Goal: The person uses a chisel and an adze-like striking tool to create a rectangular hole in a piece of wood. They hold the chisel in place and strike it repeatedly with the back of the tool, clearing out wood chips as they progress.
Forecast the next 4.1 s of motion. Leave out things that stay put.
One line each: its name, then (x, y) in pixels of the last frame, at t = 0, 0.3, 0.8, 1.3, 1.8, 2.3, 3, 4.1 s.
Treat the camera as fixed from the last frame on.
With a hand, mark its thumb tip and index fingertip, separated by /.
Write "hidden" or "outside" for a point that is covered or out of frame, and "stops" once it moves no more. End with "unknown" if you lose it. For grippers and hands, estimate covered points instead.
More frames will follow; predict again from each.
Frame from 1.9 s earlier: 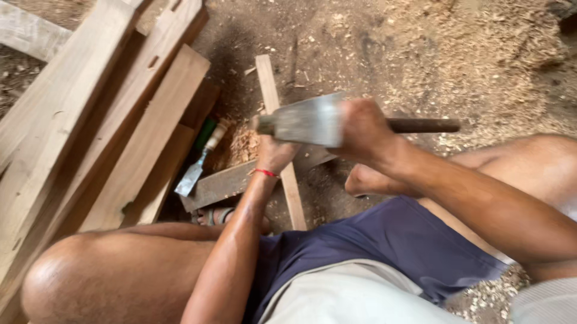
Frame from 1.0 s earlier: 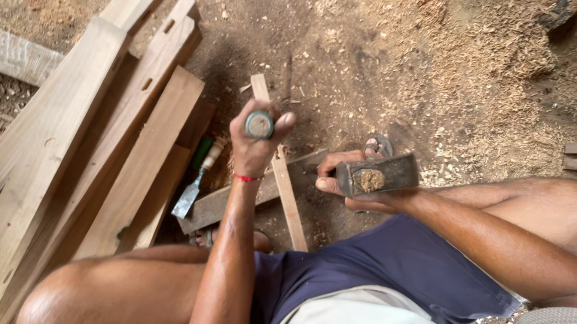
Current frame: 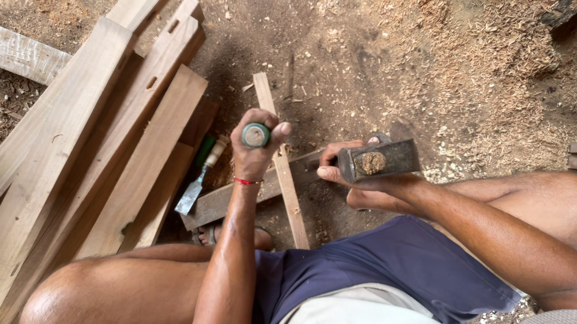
steel adze with dark wooden handle: (375, 161) (374, 161) (372, 158) (371, 153) (371, 155) (377, 183) (399, 170) (408, 163)
narrow green-handled chisel: (256, 136) (247, 127) (254, 132) (256, 130) (247, 120) (295, 88) (349, 106) (350, 111)
left hand: (287, 126)/(273, 126) (275, 118)/(264, 123) (276, 139)/(256, 136) (277, 138)/(258, 137) (272, 116)/(260, 97) (315, 93)/(313, 63) (366, 127)/(371, 100) (359, 132)/(368, 110)
right hand: (316, 178)/(328, 176) (320, 177)/(332, 176) (319, 172)/(331, 170) (316, 169)/(326, 167) (318, 176)/(326, 172) (326, 174)/(331, 177) (351, 162)/(354, 170) (350, 157)/(349, 153)

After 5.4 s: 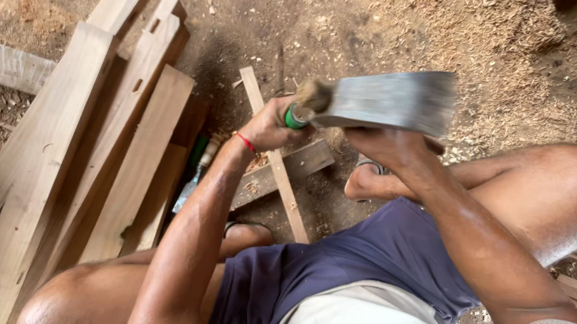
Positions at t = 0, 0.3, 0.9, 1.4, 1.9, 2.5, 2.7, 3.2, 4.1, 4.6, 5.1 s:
steel adze with dark wooden handle: (370, 103) (340, 121) (318, 119) (339, 128) (322, 123) (302, 114) (290, 111) (370, 149) (367, 124) (370, 123) (362, 126)
narrow green-handled chisel: (292, 118) (284, 133) (280, 130) (277, 128) (271, 130) (261, 112) (257, 104) (244, 80) (230, 153) stops
left hand: (309, 139)/(321, 112) (309, 144)/(315, 117) (304, 148)/(311, 117) (303, 144)/(306, 123) (296, 140)/(298, 121) (296, 132)/(293, 111) (276, 111)/(284, 102) (271, 65)/(257, 68) (231, 156)/(210, 148) stops
right hand: (343, 129)/(343, 101) (328, 139)/(329, 114) (320, 130)/(318, 119) (311, 140)/(312, 132) (312, 132)/(315, 129) (304, 123)/(306, 119) (308, 124)/(316, 126) (318, 154)/(333, 153) (327, 138)/(340, 133) (328, 138)/(341, 132) (320, 142)/(331, 137)

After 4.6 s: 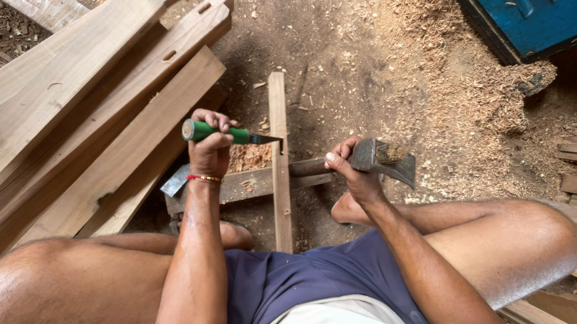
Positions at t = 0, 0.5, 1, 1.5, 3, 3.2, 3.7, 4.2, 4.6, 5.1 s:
steel adze with dark wooden handle: (371, 157) (365, 157) (322, 98) (217, 84) (260, 121) (281, 133) (273, 173) (304, 157) (297, 131) (290, 135)
left hand: (229, 136)/(213, 122) (234, 140)/(217, 126) (243, 140)/(226, 125) (248, 138)/(237, 124) (282, 136)/(269, 115) (280, 137)/(273, 122) (278, 138)/(279, 131) (291, 150)/(286, 129) (291, 140)/(286, 122) (290, 146)/(283, 128)
right hand: (330, 157)/(343, 156) (323, 158)/(333, 157) (285, 139)/(299, 105) (272, 90)/(266, 77) (300, 134)/(296, 120) (316, 140)/(317, 151) (308, 162)/(302, 156) (309, 150)/(308, 145) (313, 140)/(318, 150) (301, 148)/(302, 150)

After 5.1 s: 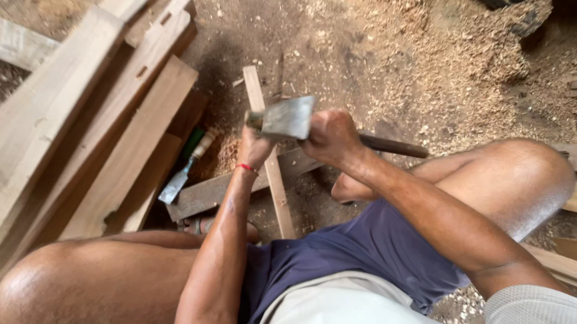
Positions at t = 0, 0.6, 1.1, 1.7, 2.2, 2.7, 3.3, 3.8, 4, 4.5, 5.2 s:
steel adze with dark wooden handle: (288, 119) (362, 107) (371, 120) (376, 123) (377, 114) (371, 120) (366, 120) (374, 124) stops
narrow green-handled chisel: hidden (230, 56) (230, 114) (242, 107) (237, 127) stops
wide white-handled chisel: (188, 166) (188, 166) (188, 166) (188, 166) (188, 166) (205, 136) (261, 90) (309, 114) (309, 116) (305, 116) (299, 118)
left hand: (292, 130)/(282, 115) (238, 64)/(218, 61) (234, 109)/(214, 109) (248, 137)/(238, 115) (233, 132)/(223, 120) (206, 140)/(201, 129) (294, 103)/(281, 91) (310, 134)/(323, 118) (309, 136)/(322, 112) (310, 134)/(319, 117) (303, 137)/(317, 121)
right hand: (302, 129)/(303, 131) (324, 103)/(325, 106) (337, 110)/(337, 110) (342, 111)/(341, 111) (340, 105)/(344, 105) (336, 115)/(337, 112) (332, 118)/(330, 116) (338, 121)/(338, 122) stops

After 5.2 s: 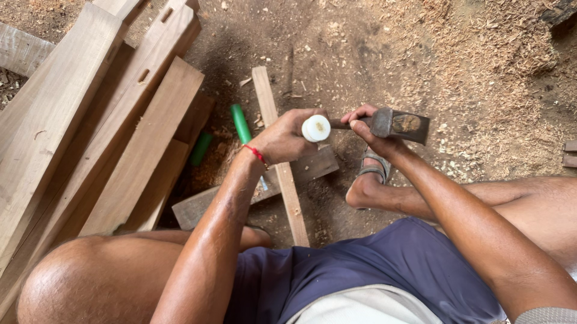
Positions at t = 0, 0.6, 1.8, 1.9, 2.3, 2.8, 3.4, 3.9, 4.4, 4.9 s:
steel adze with dark wooden handle: (389, 124) (388, 124) (387, 124) (387, 124) (385, 125) (382, 129) (382, 127) (355, 126) (365, 123) (341, 130)
wide white-handled chisel: (314, 130) (315, 130) (316, 134) (316, 133) (315, 133) (313, 133) (307, 134) (298, 139) (297, 138) (294, 134)
left hand: (318, 149)/(332, 131) (319, 149)/(331, 133) (315, 155)/(328, 139) (317, 154)/(330, 138) (318, 154)/(331, 137) (315, 155)/(328, 136) (317, 154)/(328, 134) (317, 155)/(324, 128) (313, 151)/(319, 133) (313, 153)/(319, 134)
right hand: (351, 127)/(351, 125) (351, 126)/(350, 124) (351, 127)/(349, 124) (350, 127)/(349, 124) (349, 128)/(348, 124) (342, 131)/(341, 126) (343, 135)/(357, 134) (331, 145)/(346, 140) (337, 140)/(351, 136) (331, 144)/(345, 138)

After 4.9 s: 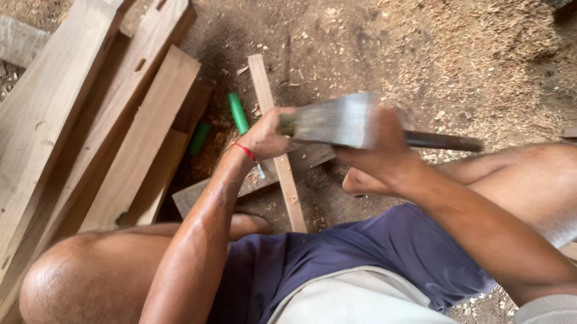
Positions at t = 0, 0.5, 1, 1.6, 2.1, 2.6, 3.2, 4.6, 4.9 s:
steel adze with dark wooden handle: (334, 122) (327, 120) (336, 148) (451, 127) (427, 75) (418, 69) (389, 106) (379, 94) (345, 120)
wide white-handled chisel: (288, 127) (286, 123) (283, 120) (276, 98) (301, 109) (303, 109) (297, 123) (299, 118) (289, 132)
left hand: (308, 146)/(314, 126) (305, 143)/(310, 120) (299, 143)/(298, 133) (290, 111)/(290, 101) (310, 129)/(314, 115) (310, 129)/(313, 117) (316, 135)/(320, 119) (311, 133)/(317, 120) (315, 138)/(322, 114)
right hand: (324, 136)/(338, 130) (317, 135)/(330, 127) (317, 129)/(330, 126) (353, 135)/(384, 77) (365, 107)/(379, 75) (359, 108)/(372, 84) (343, 120)/(345, 99) (338, 125)/(340, 108) (331, 139)/(330, 117)

